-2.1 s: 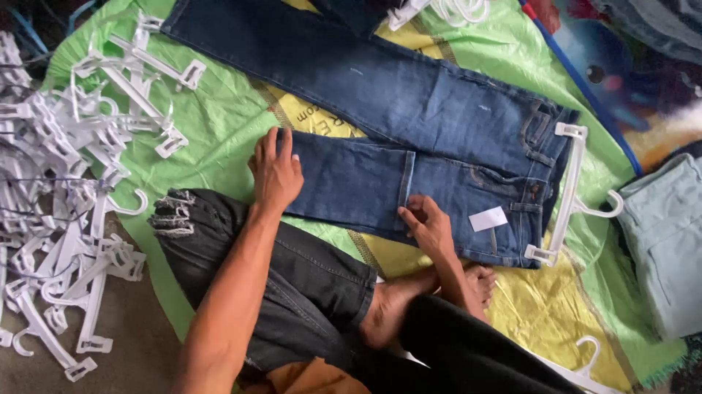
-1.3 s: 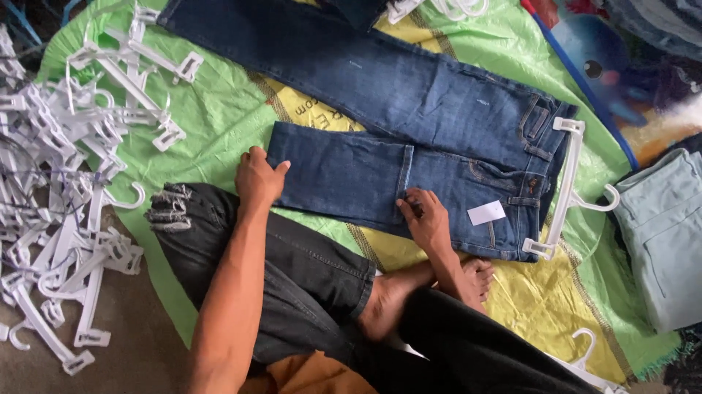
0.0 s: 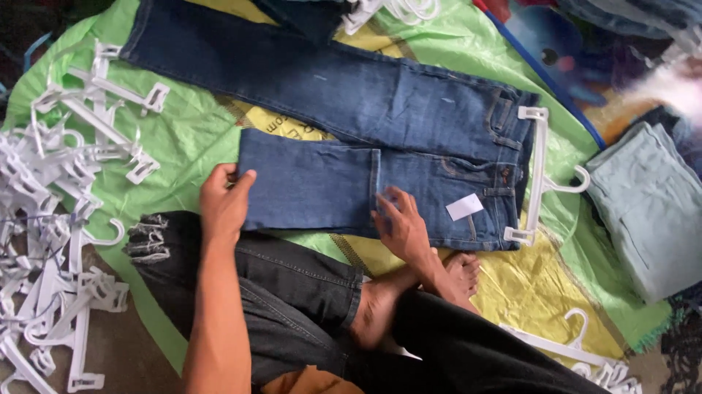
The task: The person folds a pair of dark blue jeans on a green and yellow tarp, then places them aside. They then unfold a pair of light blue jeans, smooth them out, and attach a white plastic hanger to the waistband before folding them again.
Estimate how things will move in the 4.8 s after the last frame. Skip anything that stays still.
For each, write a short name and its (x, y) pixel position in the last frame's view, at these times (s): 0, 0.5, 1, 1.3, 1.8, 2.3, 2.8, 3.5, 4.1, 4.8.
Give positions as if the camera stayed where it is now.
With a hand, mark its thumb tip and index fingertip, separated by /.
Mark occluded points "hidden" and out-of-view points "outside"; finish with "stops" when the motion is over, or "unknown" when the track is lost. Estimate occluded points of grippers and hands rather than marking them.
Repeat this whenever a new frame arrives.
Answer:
dark blue jeans on a white clip hanger: (395, 140) (402, 145) (417, 142) (421, 143) (416, 143) (416, 138) (422, 146) (426, 147) (405, 146) (418, 145)
left hand: (250, 171)/(243, 169) (334, 175)/(324, 154) (484, 219)/(485, 185) (371, 198)/(365, 193) (369, 207)/(362, 206) (410, 177)/(406, 148) (408, 183)/(403, 155) (404, 189)/(400, 162) (379, 210)/(382, 187) (373, 216)/(361, 200)
right hand: (374, 214)/(376, 196) (364, 225)/(362, 209) (427, 201)/(413, 190) (493, 204)/(463, 192) (484, 215)/(494, 207) (416, 185)/(425, 158) (465, 187)/(489, 164) (466, 186)/(489, 164) (462, 187)/(487, 164) (478, 217)/(488, 200)

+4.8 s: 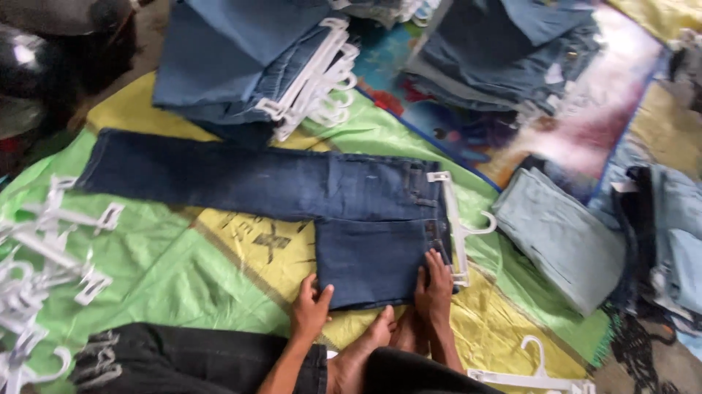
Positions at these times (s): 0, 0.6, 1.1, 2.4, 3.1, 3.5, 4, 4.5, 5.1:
dark blue jeans on a white clip hanger: (356, 217) (356, 214) (357, 225) (367, 241) (351, 244) (369, 239) (383, 235) (378, 234) (372, 234)
left hand: (330, 286)/(317, 275) (336, 287)/(329, 291) (360, 298)/(357, 296) (159, 230)/(168, 245) (86, 285)/(73, 296) (206, 260)/(193, 258) (328, 278)/(324, 259) (247, 256)/(233, 258) (239, 245)/(230, 226)
right hand: (422, 269)/(426, 251) (437, 279)/(439, 296) (444, 271)/(449, 266) (338, 268)/(339, 243) (330, 272)/(331, 248) (312, 291)/(308, 264) (354, 252)/(355, 266) (351, 225)/(351, 225) (315, 234)/(316, 207)

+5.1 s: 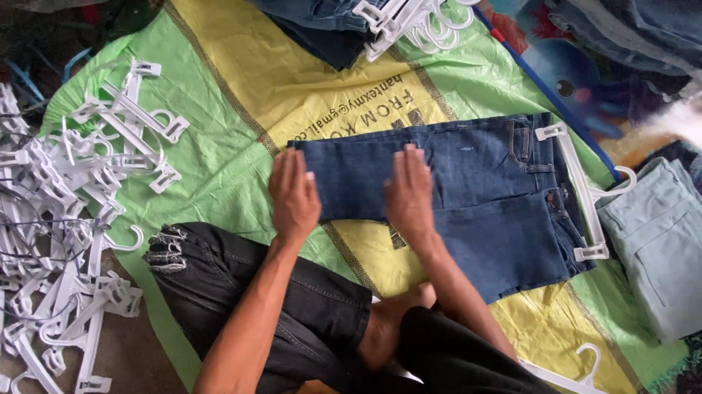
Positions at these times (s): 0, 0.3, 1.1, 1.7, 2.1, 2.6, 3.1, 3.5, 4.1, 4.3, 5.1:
dark blue jeans on a white clip hanger: (455, 199) (459, 203) (458, 203) (459, 202) (460, 204) (455, 206) (473, 210) (485, 212) (512, 215) (497, 213) (503, 210)
left hand: (311, 176)/(304, 153) (337, 169)/(320, 144) (307, 187)/(287, 181) (290, 191)/(283, 188) (332, 171)/(321, 146) (300, 181)/(281, 168) (383, 188)/(359, 165) (396, 182)/(376, 164) (574, 191)/(576, 145) (471, 186)/(470, 171) (423, 227)/(424, 210)
right hand: (389, 181)/(399, 153) (371, 191)/(382, 164) (395, 225)/(413, 202) (393, 215)/(409, 190) (376, 190)/(380, 163) (382, 209)/(392, 187) (381, 236)/(393, 203) (393, 231)/(406, 193) (414, 235)/(415, 226) (429, 215)/(432, 213) (434, 221)/(442, 217)

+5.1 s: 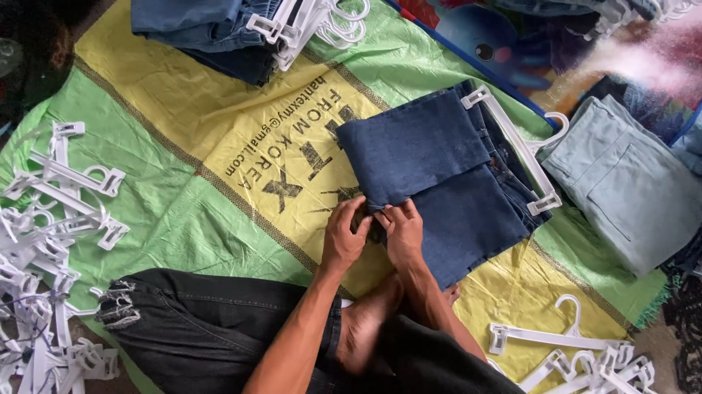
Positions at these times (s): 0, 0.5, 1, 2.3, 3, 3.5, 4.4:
dark blue jeans on a white clip hanger: (444, 181) (443, 182) (442, 182) (441, 177) (442, 182) (433, 185) (342, 179)
left hand: (370, 216)/(366, 200) (372, 212)/(370, 209) (372, 214)/(367, 205) (354, 168)/(349, 152) (368, 141)/(353, 119) (377, 197)/(359, 208) (271, 170)/(260, 173)
right hand: (386, 207)/(392, 202) (386, 208)/(395, 195) (386, 205)/(397, 187) (413, 201)/(417, 185) (458, 161)/(480, 140) (532, 207)/(547, 209) (426, 240)/(429, 241)

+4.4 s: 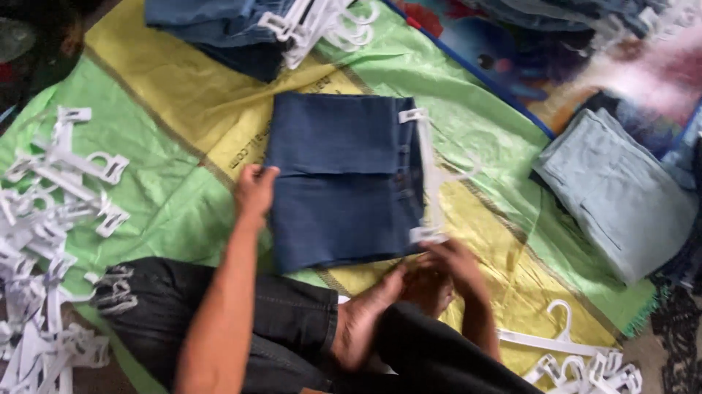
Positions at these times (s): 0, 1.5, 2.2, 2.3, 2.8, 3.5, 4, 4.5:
dark blue jeans on a white clip hanger: (346, 178) (317, 189) (319, 199) (320, 198) (318, 192) (328, 180) (328, 189) (303, 166)
left hand: (276, 166)/(265, 169) (247, 152)/(240, 130) (254, 108)/(238, 99) (233, 95)/(223, 94) (254, 120)/(241, 101) (248, 178)/(242, 188) (247, 182)/(238, 184) (183, 139)/(176, 132)
right hand: (425, 242)/(429, 243) (327, 153)/(341, 126) (334, 154)/(346, 125) (334, 155)/(346, 126) (331, 155)/(345, 126) (397, 192)/(411, 183) (400, 199)/(412, 204) (392, 213)/(411, 221)

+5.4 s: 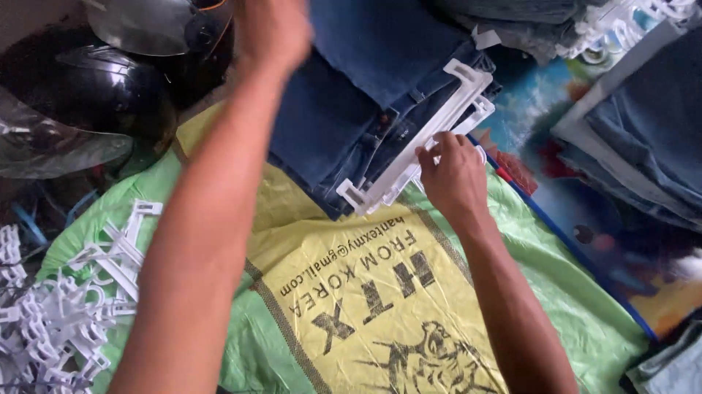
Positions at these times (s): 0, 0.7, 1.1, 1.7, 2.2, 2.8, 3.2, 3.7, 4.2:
dark blue jeans on a white clip hanger: (367, 93) (352, 106) stops
light blue jeans: (675, 372) (675, 372) (675, 372) outside outside outside (462, 333) (417, 338) (414, 344)
left hand: (325, 5)/outside (422, 175)/(416, 138) (368, 386)/(365, 350) (368, 378)/(373, 350) (365, 375)/(373, 347) (369, 375)/(373, 346) (373, 381)/(377, 357) (343, 371)/(358, 357) (354, 393)/(363, 386)
right hand: (420, 150)/(433, 138) (433, 284)/(440, 258) outside/(673, 386) outside outside outside outside outside outside

